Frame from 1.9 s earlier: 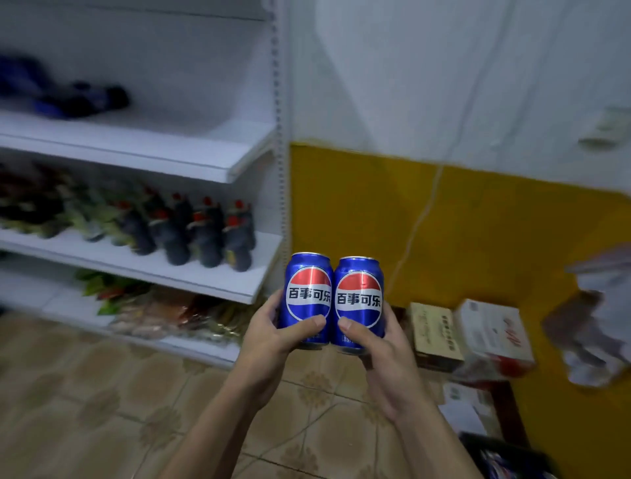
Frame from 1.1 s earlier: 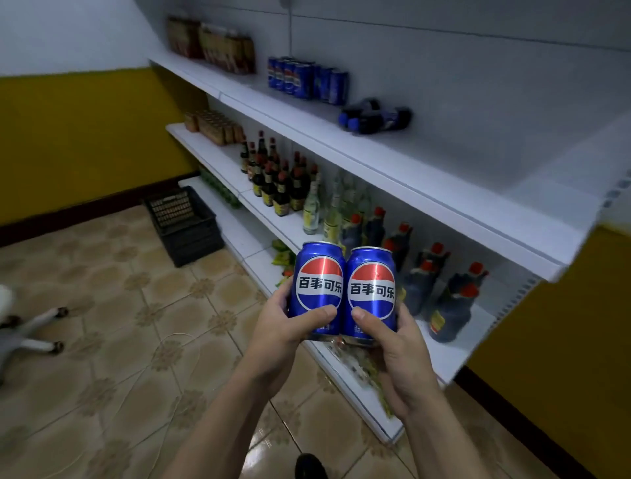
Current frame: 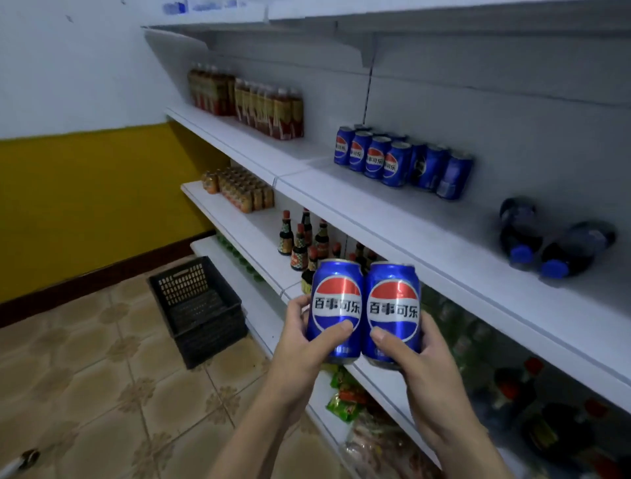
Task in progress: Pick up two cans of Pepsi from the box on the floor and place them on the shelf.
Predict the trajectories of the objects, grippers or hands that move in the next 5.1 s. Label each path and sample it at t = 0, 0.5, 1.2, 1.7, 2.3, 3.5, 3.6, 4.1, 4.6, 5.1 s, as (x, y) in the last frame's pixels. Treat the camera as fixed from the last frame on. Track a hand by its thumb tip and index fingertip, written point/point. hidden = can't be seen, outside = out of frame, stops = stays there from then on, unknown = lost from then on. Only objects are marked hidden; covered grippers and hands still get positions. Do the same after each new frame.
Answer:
blue Pepsi can: (336, 310) (347, 226) (396, 187) (411, 178) (415, 169) (399, 158) (399, 158) hidden hidden hidden
blue Pepsi can: (392, 314) (384, 223) (421, 193) (425, 172) (437, 174) (422, 166) (422, 166) hidden hidden hidden
left hand: (355, 330)/(329, 292) (355, 242)/(342, 224) (395, 206)/(395, 177) (406, 189)/(403, 174) (410, 180)/(399, 183) (406, 222)/(420, 210) (423, 254)/(438, 239) outside unknown
right hand: (370, 338)/(384, 300) (368, 242)/(391, 225) (399, 215)/(429, 194) (410, 201)/(429, 176) (412, 187)/(446, 184) (411, 239)/(432, 228) (425, 272)/(450, 263) outside unknown

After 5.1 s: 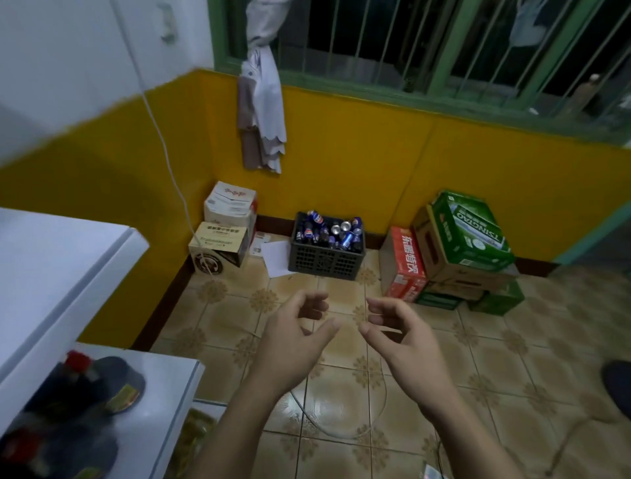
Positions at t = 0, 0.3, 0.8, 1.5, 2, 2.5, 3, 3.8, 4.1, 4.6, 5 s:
blue Pepsi can: (315, 217) (315, 217) (315, 217) (315, 217) (315, 217) (315, 217) (318, 220) (322, 223) (339, 196) (361, 127) (359, 100)
blue Pepsi can: (347, 240) (347, 240) (347, 240) (347, 240) (347, 240) (347, 240) (348, 240) (340, 232) (353, 201) (378, 124) (377, 105)
left hand: (338, 319)/(330, 294) (349, 271)/(343, 252) (378, 207)/(373, 198) (348, 166)/(343, 163) (350, 168)/(346, 166) (336, 199)/(332, 198) (317, 220)/(321, 212) (332, 215)/(324, 221) (345, 183)/(343, 193) (362, 111)/(361, 123) (363, 86)/(358, 94)
right hand: (360, 323)/(366, 300) (371, 273)/(378, 259) (402, 214)/(405, 207) (370, 173)/(371, 171) (369, 177)/(372, 179) (362, 205)/(365, 207) (345, 233)/(352, 242) (343, 223)/(340, 231) (354, 190)/(350, 201) (373, 113)/(374, 120) (376, 92)/(370, 103)

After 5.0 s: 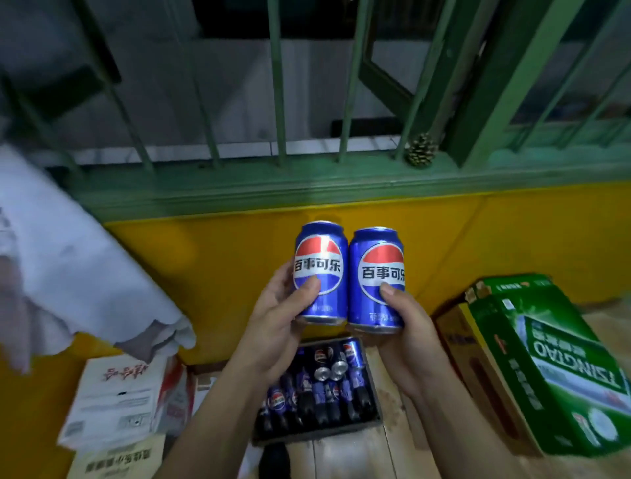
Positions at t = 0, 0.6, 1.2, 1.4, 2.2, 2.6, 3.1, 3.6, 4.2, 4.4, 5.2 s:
blue Pepsi can: (320, 273) (388, 461) hidden hidden hidden hidden hidden hidden hidden hidden hidden
blue Pepsi can: (377, 279) (450, 390) hidden hidden hidden hidden hidden hidden hidden hidden hidden
left hand: (329, 285)/(315, 260) outside/(355, 437) unknown
right hand: (377, 287)/(355, 275) (501, 454)/(424, 390) unknown

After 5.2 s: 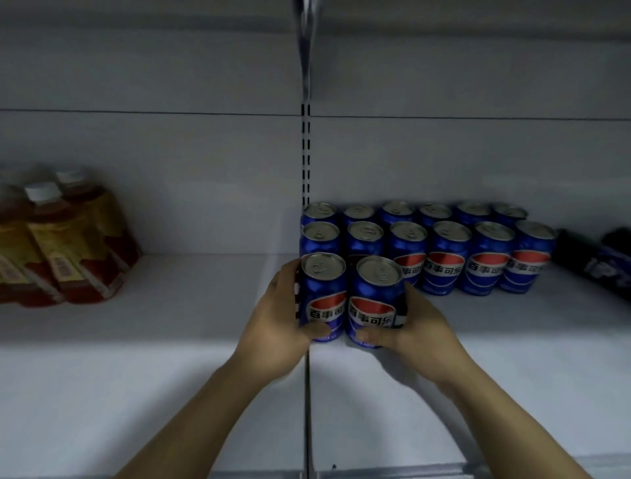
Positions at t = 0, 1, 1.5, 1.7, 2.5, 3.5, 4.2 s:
blue Pepsi can: (376, 301) (368, 286) (368, 286) hidden hidden hidden hidden
left hand: (343, 326)/(316, 264) (461, 373)/(438, 322) outside unknown
right hand: (355, 336)/(372, 284) (477, 377)/(525, 327) outside unknown

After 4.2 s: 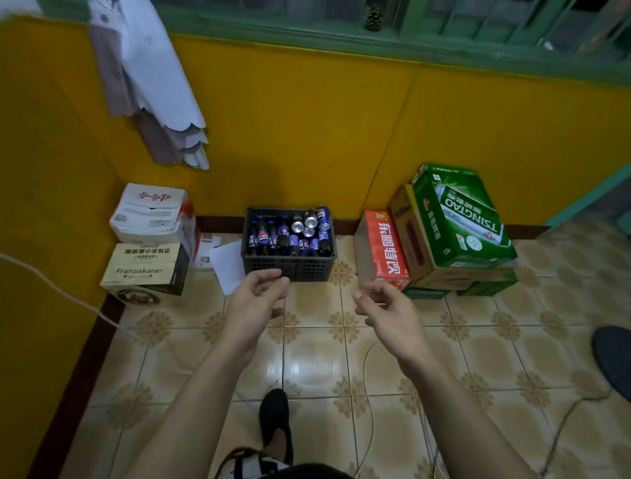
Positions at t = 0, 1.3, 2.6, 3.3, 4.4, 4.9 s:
blue Pepsi can: (298, 223) (298, 223) (298, 222) (298, 181) (328, 79) (298, 82)
blue Pepsi can: (311, 219) (311, 219) (310, 218) (314, 176) (360, 64) (331, 64)
left hand: (285, 280)/(282, 273) (297, 194)/(299, 204) (296, 217)/(301, 223) (299, 178)/(301, 184) (351, 74)/(332, 81) (331, 76)/(295, 83)
right hand: (356, 291)/(359, 284) (328, 196)/(329, 202) (312, 212)/(308, 222) (315, 170)/(310, 182) (371, 52)/(347, 73) (346, 56)/(306, 70)

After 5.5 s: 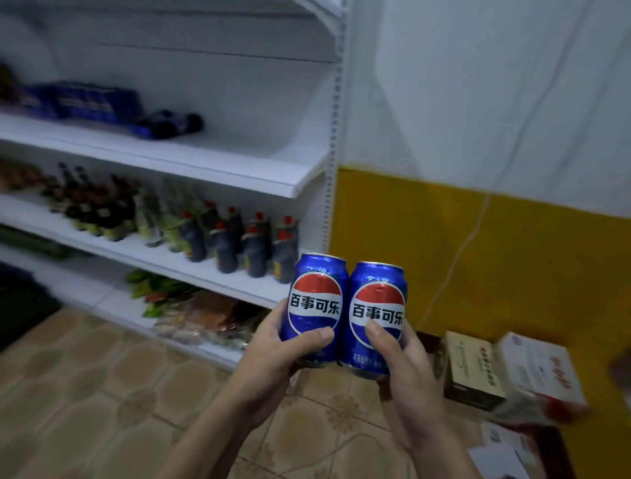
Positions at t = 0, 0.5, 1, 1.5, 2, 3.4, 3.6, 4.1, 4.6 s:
blue Pepsi can: (317, 308) (51, 300) (21, 216) (13, 184) outside (2, 106) (16, 104) (44, 99) (35, 91)
blue Pepsi can: (374, 318) (131, 287) (77, 215) (58, 186) outside (26, 109) (32, 107) (56, 101) (43, 94)
left hand: (325, 340)/(318, 302) (17, 301)/(85, 287) (21, 221)/(44, 220) (17, 190)/(37, 196) outside (9, 116)/(13, 108) (24, 116)/(23, 105) (46, 109)/(40, 112) (35, 101)/(35, 106)
right hand: (345, 330)/(354, 304) (132, 276)/(132, 277) (64, 209)/(79, 213) (43, 184)/(61, 187) outside (15, 120)/(29, 103) (22, 120)/(34, 102) (49, 113)/(64, 98) (36, 102)/(52, 93)

